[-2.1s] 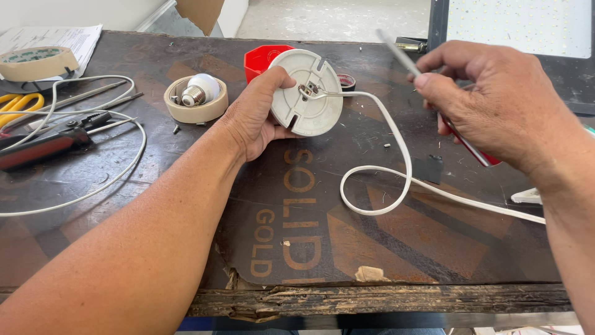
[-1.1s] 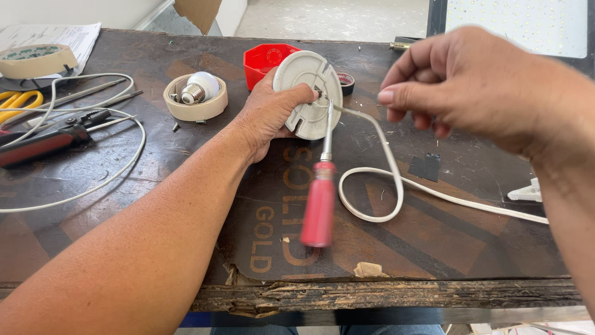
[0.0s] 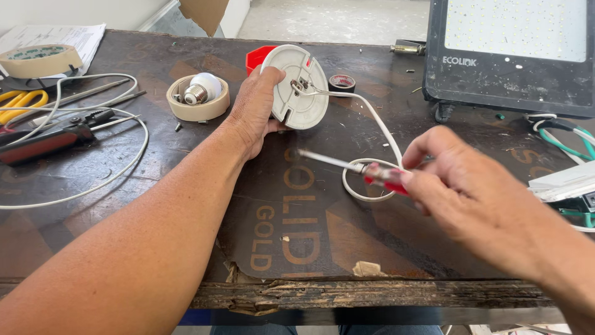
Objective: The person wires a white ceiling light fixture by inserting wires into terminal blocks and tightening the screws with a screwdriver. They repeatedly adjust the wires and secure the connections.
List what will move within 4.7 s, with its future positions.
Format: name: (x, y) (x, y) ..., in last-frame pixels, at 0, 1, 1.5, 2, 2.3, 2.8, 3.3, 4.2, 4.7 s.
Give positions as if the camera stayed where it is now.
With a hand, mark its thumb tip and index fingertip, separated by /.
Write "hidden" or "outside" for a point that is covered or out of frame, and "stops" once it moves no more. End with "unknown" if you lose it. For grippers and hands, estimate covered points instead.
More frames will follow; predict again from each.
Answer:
red-handled screwdriver: (370, 172) (372, 90) (366, 86) (357, 94) (356, 99) (359, 81) (359, 97) (374, 79) (364, 81)
flat white electrical cable: (398, 156) (402, 180) (400, 184) stops
left hand: (282, 69)/(289, 69) (295, 91)/(294, 77) (291, 91)/(292, 75) (289, 92)/(288, 73) (289, 94)/(290, 75) (288, 93)/(288, 75) (290, 94)/(290, 76) (301, 98)/(299, 75) (294, 93)/(298, 77)
right hand: (407, 184)/(420, 173) (391, 108)/(392, 83) (386, 102)/(390, 74) (365, 106)/(370, 83) (368, 116)/(380, 86) (360, 103)/(383, 69) (365, 115)/(378, 86) (384, 93)/(399, 69) (376, 89)/(388, 64)

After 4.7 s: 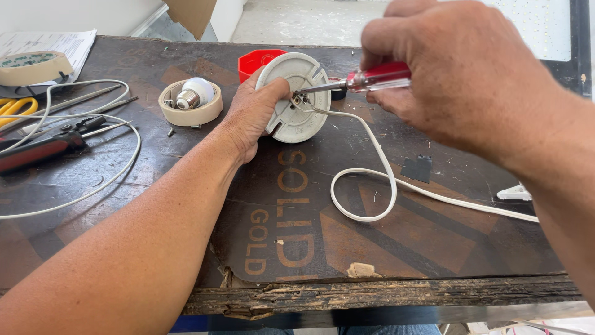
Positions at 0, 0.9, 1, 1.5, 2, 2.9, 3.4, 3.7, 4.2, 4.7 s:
red-handled screwdriver: (358, 81) (359, 84) (359, 82) (354, 59) (367, 97) (365, 106) (359, 107) (359, 110) (359, 128) (358, 131)
flat white electrical cable: (393, 185) (395, 185) (394, 185) (391, 189) (395, 181) (394, 183) (393, 182) (391, 182) (389, 198) (388, 201)
right hand: (370, 89)/(382, 63) (370, 95)/(382, 68) (374, 91)/(385, 68) (363, 67)/(372, 44) (369, 112)/(377, 107) (368, 107)/(373, 121) (361, 102)/(367, 114) (371, 103)/(368, 114) (375, 114)/(362, 137) (376, 120)/(351, 138)

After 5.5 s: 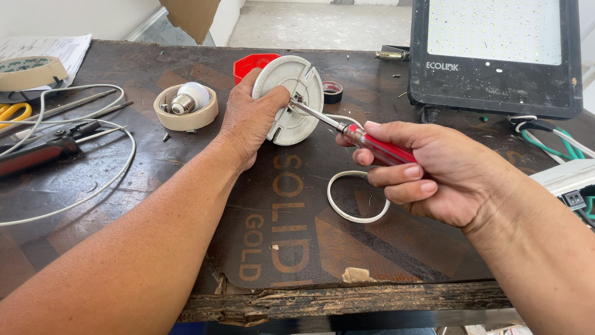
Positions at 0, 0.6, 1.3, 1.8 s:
red-handled screwdriver: (357, 136) (359, 127) (360, 117) (364, 118)
flat white electrical cable: (386, 207) (387, 189) stops
right hand: (374, 124)/(353, 143) (361, 135)/(361, 118) (356, 123)/(374, 114) (359, 136)/(376, 92)

